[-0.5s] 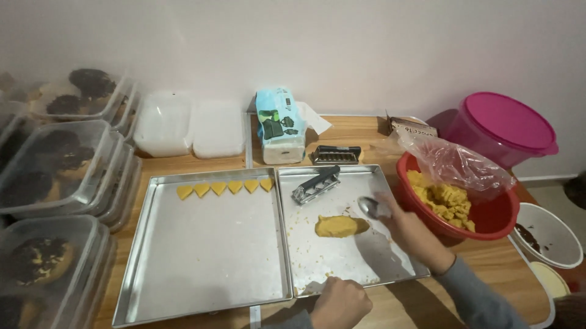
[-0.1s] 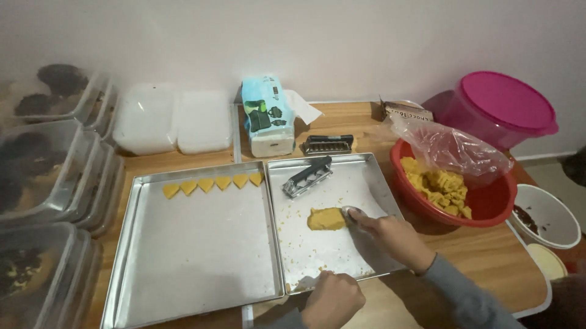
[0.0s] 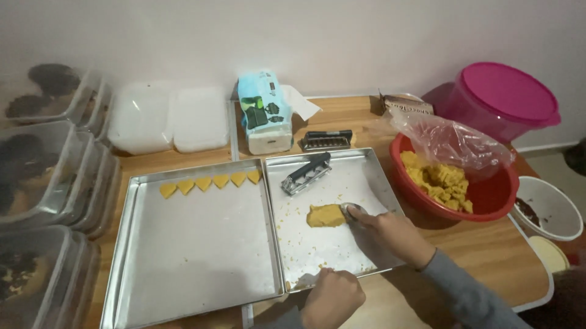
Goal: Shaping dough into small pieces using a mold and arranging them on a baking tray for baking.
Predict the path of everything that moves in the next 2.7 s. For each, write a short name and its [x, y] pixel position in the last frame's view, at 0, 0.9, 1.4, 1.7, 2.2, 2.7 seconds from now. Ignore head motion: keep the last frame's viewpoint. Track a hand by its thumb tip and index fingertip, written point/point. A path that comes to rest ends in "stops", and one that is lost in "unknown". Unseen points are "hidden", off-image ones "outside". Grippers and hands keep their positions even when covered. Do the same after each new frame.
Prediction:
metal spoon: [353, 213] [352, 213] [356, 213] [355, 214] [366, 197] [361, 210]
right hand: [365, 226]/[347, 209] [360, 225]/[347, 206] [371, 228]/[354, 208] [362, 231]/[354, 208] [374, 218]/[362, 202] [374, 228]/[359, 206]

